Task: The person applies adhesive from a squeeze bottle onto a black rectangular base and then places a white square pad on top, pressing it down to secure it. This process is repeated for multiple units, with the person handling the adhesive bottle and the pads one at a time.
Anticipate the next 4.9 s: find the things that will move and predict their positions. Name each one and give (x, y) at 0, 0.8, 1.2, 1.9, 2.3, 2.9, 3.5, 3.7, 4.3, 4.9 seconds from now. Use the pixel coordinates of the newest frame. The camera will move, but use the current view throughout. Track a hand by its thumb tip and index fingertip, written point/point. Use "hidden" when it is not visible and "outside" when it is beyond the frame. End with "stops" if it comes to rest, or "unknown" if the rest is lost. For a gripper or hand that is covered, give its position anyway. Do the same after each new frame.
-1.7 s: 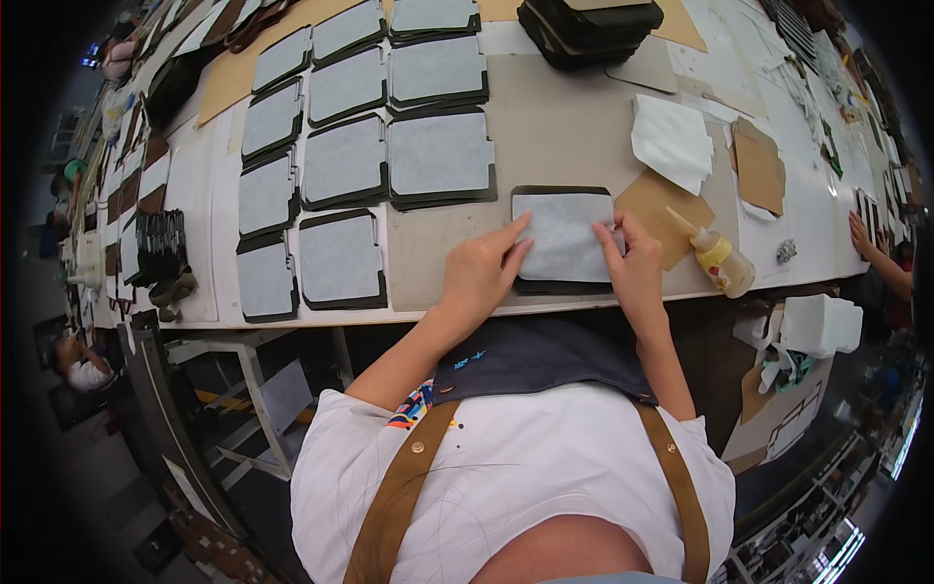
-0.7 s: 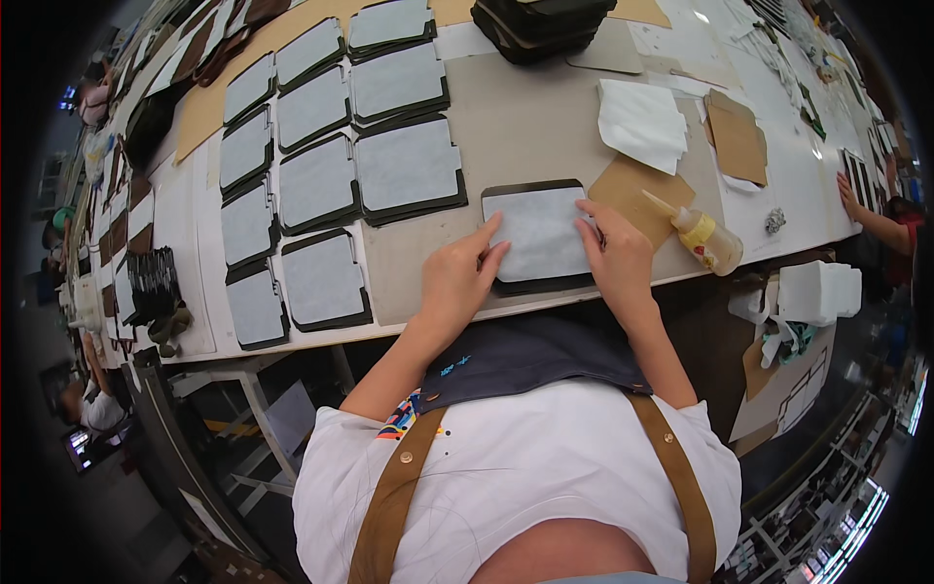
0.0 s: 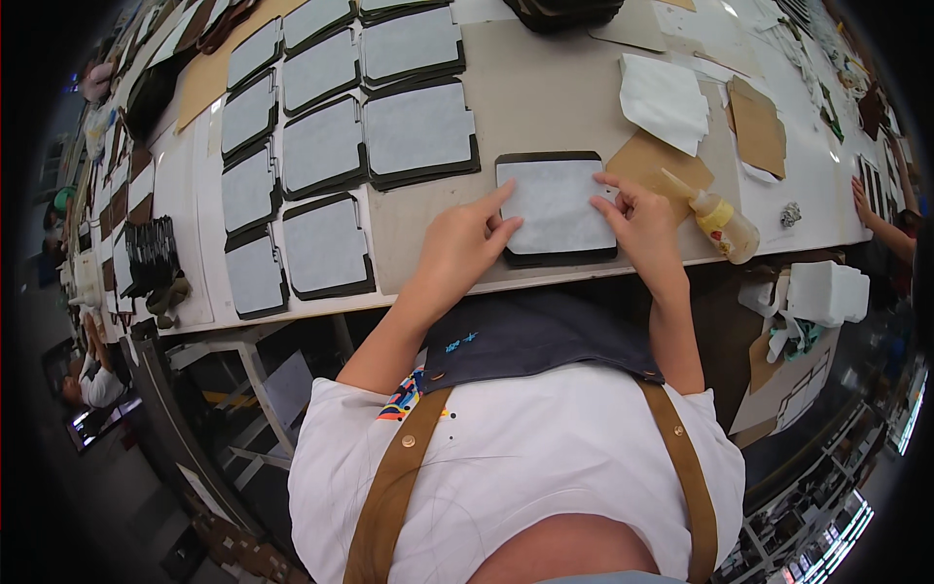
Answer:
white square pad: (555, 207) (554, 206) (553, 205) (553, 205) (553, 205) (553, 205) (506, 201) (333, 171) (246, 192) (246, 192)
black rectangular base: (555, 209) (555, 209) (555, 209) (555, 209) (555, 209) (555, 209) (507, 204) (335, 174) (248, 195) (248, 195)
left hand: (515, 224)/(511, 186) (549, 237)/(537, 171) (571, 236)/(542, 154) (558, 318)/(564, 231) (509, 303)/(513, 243) (485, 257)/(490, 251) (455, 199)/(450, 197) (293, 183)/(290, 179) (218, 197)/(210, 193) (464, 138)/(470, 109)
right hand: (596, 202)/(600, 180) (599, 211)/(614, 172) (629, 203)/(646, 170) (603, 252)/(611, 228) (578, 262)/(584, 241) (579, 262)/(577, 256) (582, 260)/(582, 248) (606, 235)/(606, 222) (719, 207)/(739, 192) (754, 239)/(762, 223)

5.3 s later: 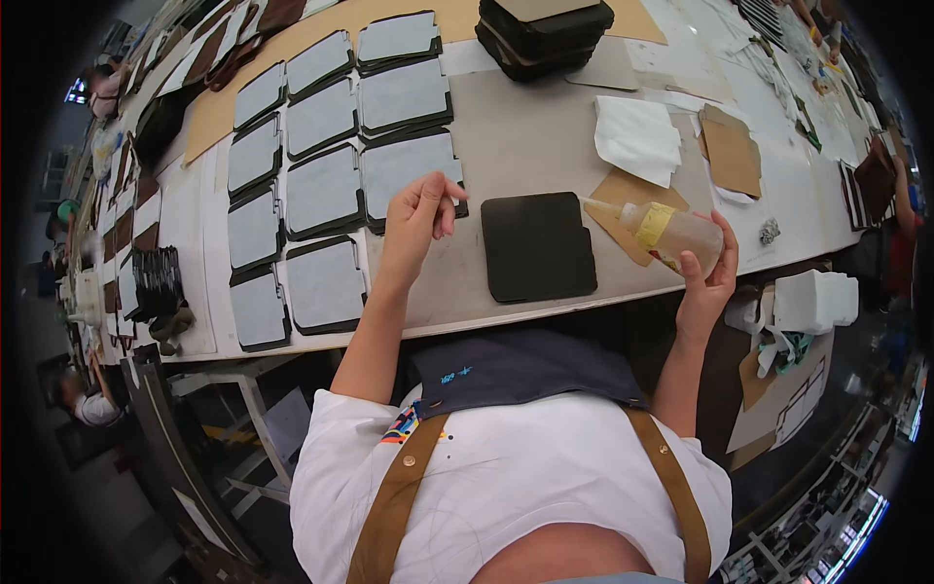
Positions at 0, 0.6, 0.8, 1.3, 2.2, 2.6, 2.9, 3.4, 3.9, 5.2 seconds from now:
glue squeeze bottle with yellow label: (673, 237) (657, 244) (655, 245) (654, 248) (614, 252) (571, 249) (563, 233) (570, 195) (569, 223) (664, 185)
left hand: (446, 183)/(462, 187) (430, 184)/(445, 177) (429, 186)/(445, 177) (429, 187)/(443, 176) (427, 187)/(441, 176) (426, 184)/(441, 176) (425, 184)/(439, 175) (421, 181)/(435, 172) (419, 181)/(433, 170) (413, 182)/(426, 173)
right hand: (681, 248)/(716, 214) (660, 261)/(702, 229) (658, 263)/(699, 230) (653, 265)/(694, 233) (608, 270)/(648, 235) (565, 272)/(601, 232) (569, 260)/(607, 202) (589, 216)/(601, 154) (592, 243)/(592, 177) (685, 191)/(694, 148)

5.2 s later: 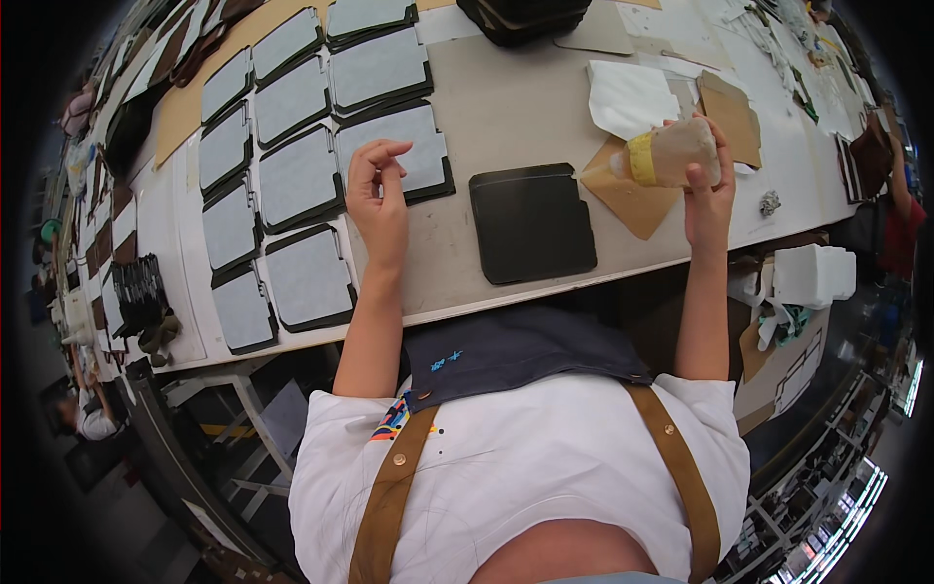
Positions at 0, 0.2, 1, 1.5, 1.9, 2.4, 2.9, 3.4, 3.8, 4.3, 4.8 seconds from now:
glue squeeze bottle with yellow label: (667, 156) (668, 166) (677, 198) (675, 211) (676, 225) (685, 299) (646, 315) (591, 322) (683, 242) (695, 201) (703, 215)
left hand: (393, 160)/(407, 150) (392, 159)/(406, 149) (391, 159)/(405, 149) (391, 159)/(405, 149) (394, 159)/(407, 146) (394, 157)/(407, 145) (394, 155)/(406, 142) (394, 156)/(408, 145) (393, 159)/(408, 146) (394, 163)/(409, 152) (454, 152)/(478, 139)
right hand: (690, 163)/(697, 118) (689, 172)/(696, 123) (699, 217)/(707, 151) (697, 232)/(701, 161) (701, 246)/(702, 173) (711, 330)/(723, 283) (640, 353)/(698, 315) (566, 372)/(644, 318) (728, 284)/(710, 231) (683, 183)/(721, 165) (613, 119)/(619, 117)

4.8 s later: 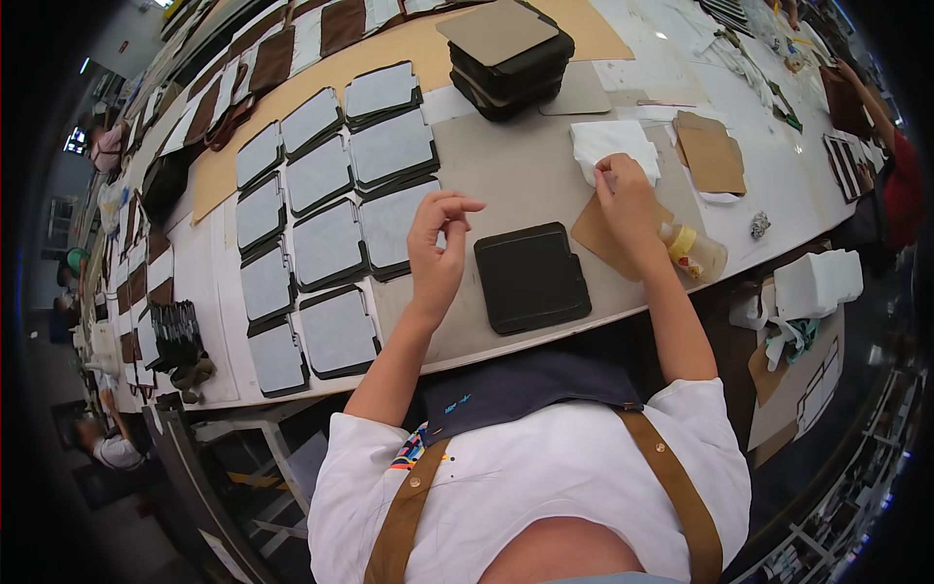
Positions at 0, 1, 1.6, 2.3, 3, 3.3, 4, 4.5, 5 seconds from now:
white square pad: (613, 149) (613, 150) (770, 145) (539, 256) (549, 277) (532, 276) stops
left hand: (459, 220)/(477, 208) (569, 168)/(574, 157) (579, 169)/(585, 156) (506, 217)/(528, 219) (518, 294)/(489, 238) (507, 295)/(500, 265) (510, 296)/(497, 263) (508, 298)/(497, 266) (501, 297)/(493, 267)
right hand: (598, 175)/(603, 172) (594, 171)/(609, 175) (792, 160)/(784, 171) (585, 232)/(580, 222) (577, 265)/(580, 264) (562, 263)/(573, 261) (565, 259)/(571, 243) stops

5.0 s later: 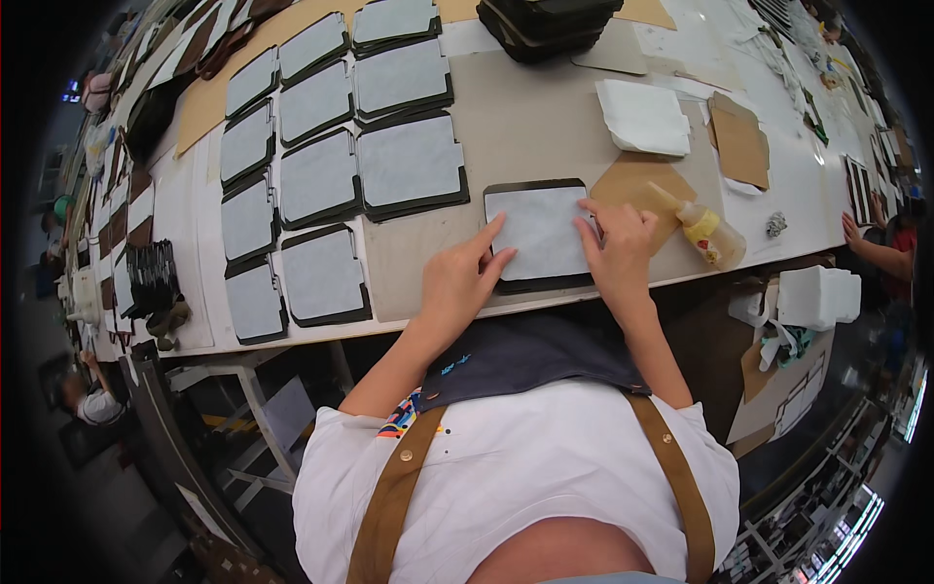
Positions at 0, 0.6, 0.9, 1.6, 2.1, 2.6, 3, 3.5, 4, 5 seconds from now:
black rectangular base: (540, 235) (540, 235) (540, 235) (540, 235) (540, 235) (540, 235) (540, 235) (540, 235) (540, 235) (249, 219)
white square pad: (540, 234) (540, 234) (540, 232) (540, 232) (540, 232) (540, 232) (540, 232) (540, 232) (540, 232) (247, 217)
left hand: (506, 252)/(501, 217) (518, 258)/(509, 201) (503, 261)/(475, 199) (602, 279)/(591, 196) (532, 344)/(532, 260) (492, 314)/(502, 272) (492, 306)/(503, 278) (483, 292)/(484, 279) (470, 261)/(456, 261) (219, 215)/(221, 214)
right hand: (581, 223)/(585, 207) (583, 223)/(587, 205) (597, 221)/(608, 196) (623, 225)/(637, 196) (572, 281)/(570, 256) (550, 280)/(551, 271) (539, 288)/(536, 280) (553, 234)/(550, 215) (550, 194)/(546, 184) (644, 188)/(647, 173)

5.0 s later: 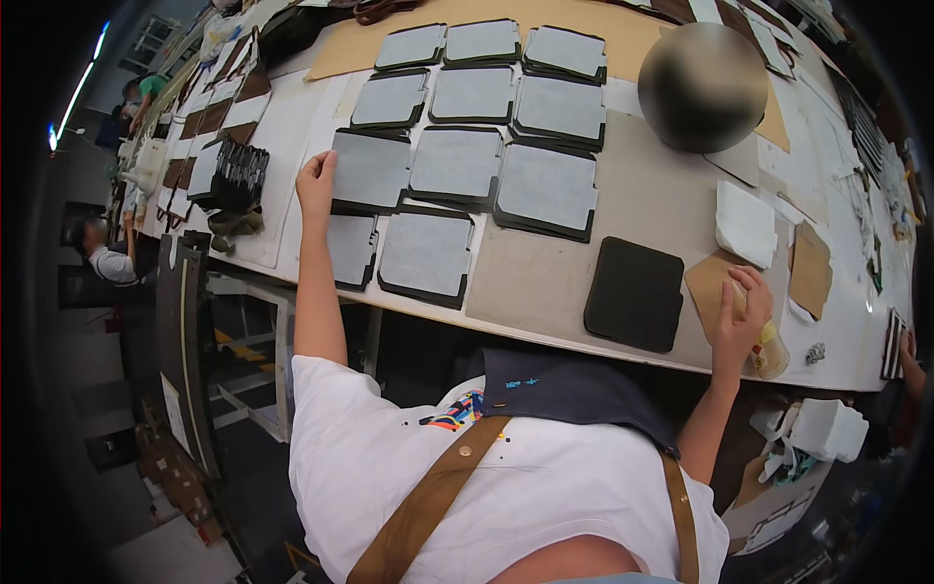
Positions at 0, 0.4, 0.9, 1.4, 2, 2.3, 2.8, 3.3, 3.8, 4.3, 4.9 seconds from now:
glue squeeze bottle with yellow label: (768, 347) (768, 347) (774, 350) (748, 335) (739, 333) (738, 333) (738, 332) (730, 331) (696, 316) (692, 281) (691, 261)
left hand: (333, 153)/(334, 154) (342, 146)/(340, 143) (574, 220)/(592, 209) (574, 232)/(564, 236) (529, 211)/(548, 193) (531, 214)/(549, 196) (533, 216)/(555, 204) stops
right hand: (728, 285)/(734, 273) (791, 340)/(803, 335) (778, 366)/(791, 351) (756, 349)/(779, 336) (733, 344)/(770, 339) (733, 345)/(771, 340) (733, 346)/(772, 338) (720, 347)/(765, 337) (676, 333)/(734, 314) (691, 305)/(735, 263) (702, 277)/(725, 226)

